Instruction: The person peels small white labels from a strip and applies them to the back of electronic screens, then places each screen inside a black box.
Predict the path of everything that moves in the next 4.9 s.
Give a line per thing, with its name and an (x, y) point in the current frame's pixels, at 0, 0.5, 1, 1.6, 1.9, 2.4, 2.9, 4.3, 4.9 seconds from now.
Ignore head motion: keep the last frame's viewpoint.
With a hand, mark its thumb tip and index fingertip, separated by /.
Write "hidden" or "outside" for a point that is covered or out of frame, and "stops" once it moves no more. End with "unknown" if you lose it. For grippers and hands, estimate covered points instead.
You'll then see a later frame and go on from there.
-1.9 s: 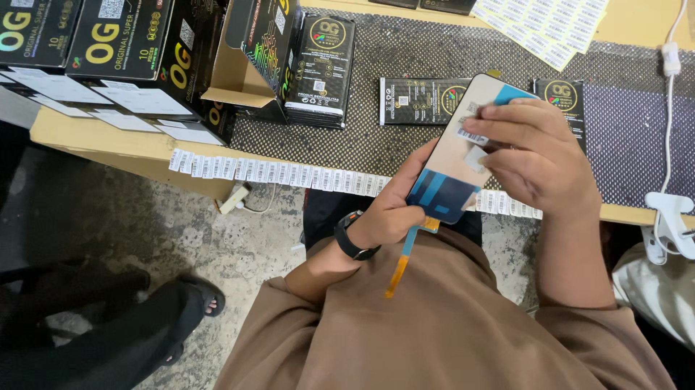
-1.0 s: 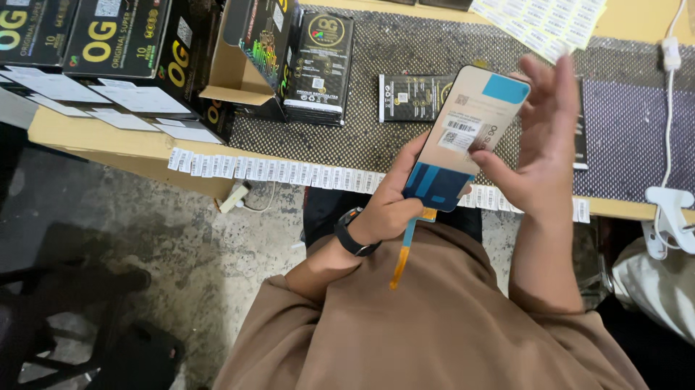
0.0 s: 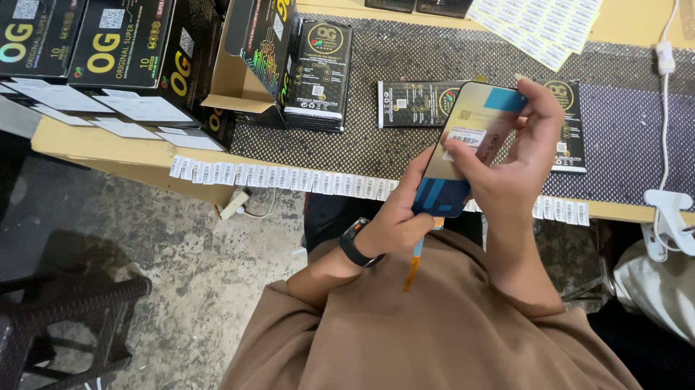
phone screen with orange flex cable: (469, 149) (454, 145) (424, 126) (434, 119) (494, 127) (516, 140) (525, 138) (596, 129) (536, 145)
black OG screen sleeve: (422, 104) (422, 104) (422, 104) (422, 104) (422, 104) (422, 104) (424, 112) (450, 147) (458, 148)
small white barcode label: (466, 138) (452, 132) (415, 110) (429, 107) hidden hidden hidden hidden hidden
left hand: (430, 211)/(440, 146) (420, 205)/(429, 139) (407, 198)/(401, 116) (410, 178)/(400, 112) (445, 182)/(486, 142) (435, 151)/(436, 114) (446, 153)/(442, 120) (464, 179)/(515, 102) (485, 179)/(525, 101)
right hand: (452, 135)/(522, 86) (462, 148)/(515, 78) (475, 156)/(484, 134) (441, 220)/(436, 203) (460, 176)/(481, 132) (502, 172)/(522, 141) (511, 168)/(531, 140) (556, 155)/(602, 133) (520, 178)/(529, 144)

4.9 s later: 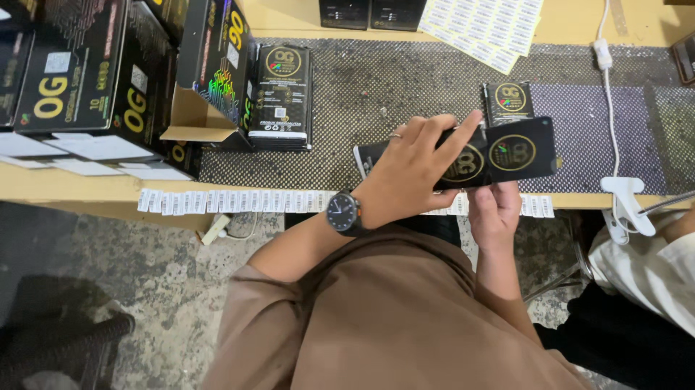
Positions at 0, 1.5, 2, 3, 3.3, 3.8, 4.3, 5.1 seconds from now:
black OG screen sleeve: (421, 163) (515, 125) stops
black OG screen sleeve: (281, 93) (281, 93) (278, 93) (284, 115) (317, 126) (421, 174) (411, 185) (422, 203)
left hand: (452, 188)/(476, 114) (319, 159)/(294, 118) (321, 160)/(304, 122) (311, 157)/(299, 139) (306, 161)/(308, 155) (380, 198)/(380, 195) (388, 210)/(377, 157) (394, 222)/(399, 183)
right hand: (483, 185)/(488, 152) (509, 141)/(536, 116) (490, 160)/(520, 129) (523, 171)/(524, 161) (506, 173)/(504, 170) (466, 186)/(488, 165) (466, 182)/(470, 182) (453, 206)/(445, 206)

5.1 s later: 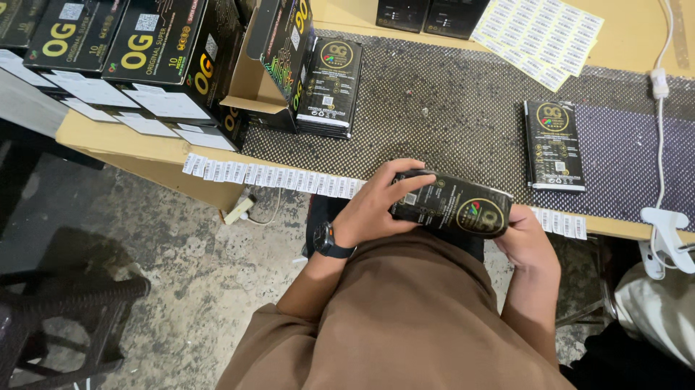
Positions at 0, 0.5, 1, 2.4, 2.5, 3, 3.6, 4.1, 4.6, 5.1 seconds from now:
black OG screen sleeve: (452, 204) (404, 150) (389, 147) (371, 113) stops
phone screen with orange flex cable: hidden (522, 170) (535, 168) (464, 85) (447, 52) (430, 53) (434, 52) (446, 59) (454, 65) (441, 60)
left hand: (422, 217)/(434, 178) (393, 181)/(370, 134) (380, 178)/(383, 167) (431, 176)/(459, 104) (433, 145)/(446, 72) (419, 120)/(453, 78) (422, 114)/(447, 79) (436, 116)/(452, 68) (439, 119)/(454, 73) (423, 116)/(449, 73)
right hand: (482, 212)/(474, 211) (547, 196)/(535, 182) (563, 194)/(553, 189) (523, 98)/(479, 143) (504, 120)/(454, 157) (427, 145)/(422, 158) (451, 144)/(454, 172) (428, 150)/(437, 168) (431, 157)/(436, 168) (429, 156)/(426, 166)

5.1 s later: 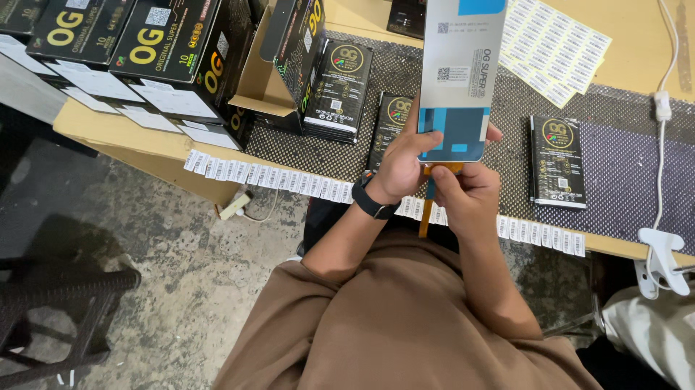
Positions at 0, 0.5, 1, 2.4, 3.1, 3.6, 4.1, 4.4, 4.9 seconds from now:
phone screen with orange flex cable: (459, 74) (449, 72) (430, 60) (437, 59) (436, 60) (437, 61) (460, 78) stops
left hand: (440, 131)/(468, 88) (431, 127)/(453, 88) (416, 115)/(442, 72) (419, 114)/(445, 70) (418, 115)/(444, 73) (424, 115)/(444, 77) (446, 129)/(461, 91) stops
right hand: (440, 168)/(436, 178) (423, 184)/(431, 203) (414, 219)/(416, 229) (411, 230)/(413, 230) (411, 234)/(413, 231) (421, 238)/(416, 237) (463, 200)/(470, 195) (459, 198)/(465, 197) (457, 188)/(464, 192)

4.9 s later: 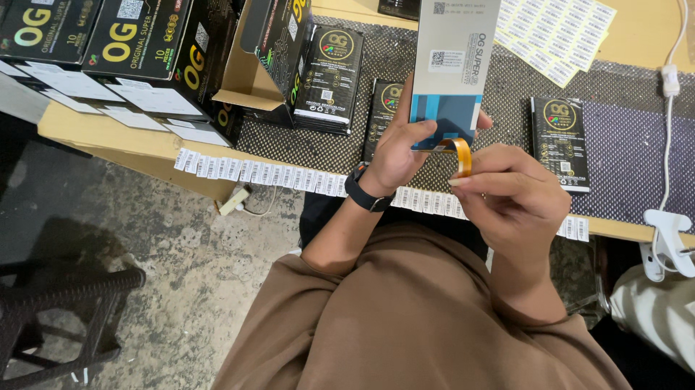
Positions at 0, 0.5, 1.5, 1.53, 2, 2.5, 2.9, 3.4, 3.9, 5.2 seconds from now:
phone screen with orange flex cable: (454, 60) (497, 88) (475, 59) (475, 60) (480, 62) (490, 69) (498, 76) (523, 118) (527, 148) (520, 173)
left hand: (436, 117)/(453, 81) (476, 166)/(485, 94) (483, 128)/(466, 66) (483, 130)/(467, 67) (484, 134)/(462, 62) (485, 152)/(472, 66) (483, 153)/(483, 69) (483, 185)/(501, 104) (485, 212)/(522, 150) (476, 228)/(507, 182)
right hand: (453, 179)/(460, 183) (523, 102)/(527, 103) (468, 143)/(520, 80) (468, 144)/(521, 81) (487, 147)/(526, 106) (494, 166)/(521, 136) (497, 176)/(507, 159) (533, 174)/(535, 166) (572, 135)/(579, 124) (587, 146)/(579, 108)

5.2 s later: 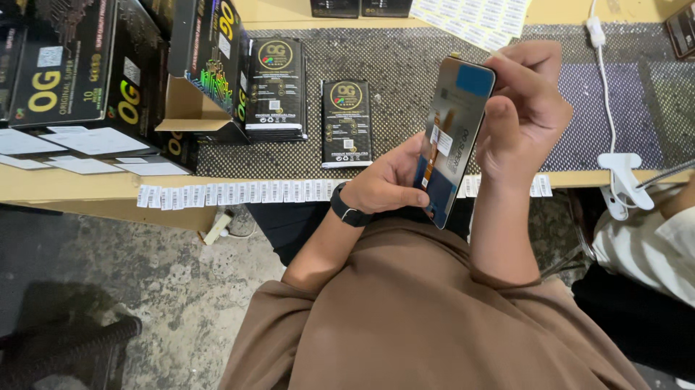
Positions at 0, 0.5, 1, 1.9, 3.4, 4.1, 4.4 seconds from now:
phone screen with orange flex cable: (455, 139) (438, 121) (413, 89) (414, 84) (454, 117) (422, 166) (413, 177)
left hand: (430, 200)/(451, 150) (427, 189)/(439, 118) (413, 160)/(416, 103) (412, 144)/(390, 79) (434, 199)/(440, 199) (432, 197)/(437, 189) (420, 179)/(428, 170)
right hand: (499, 99)/(490, 66) (452, 145)/(450, 132) (432, 174)/(425, 162) (429, 135)/(466, 67) (446, 141)/(447, 66) (432, 192)/(409, 101) (420, 207)/(390, 119)

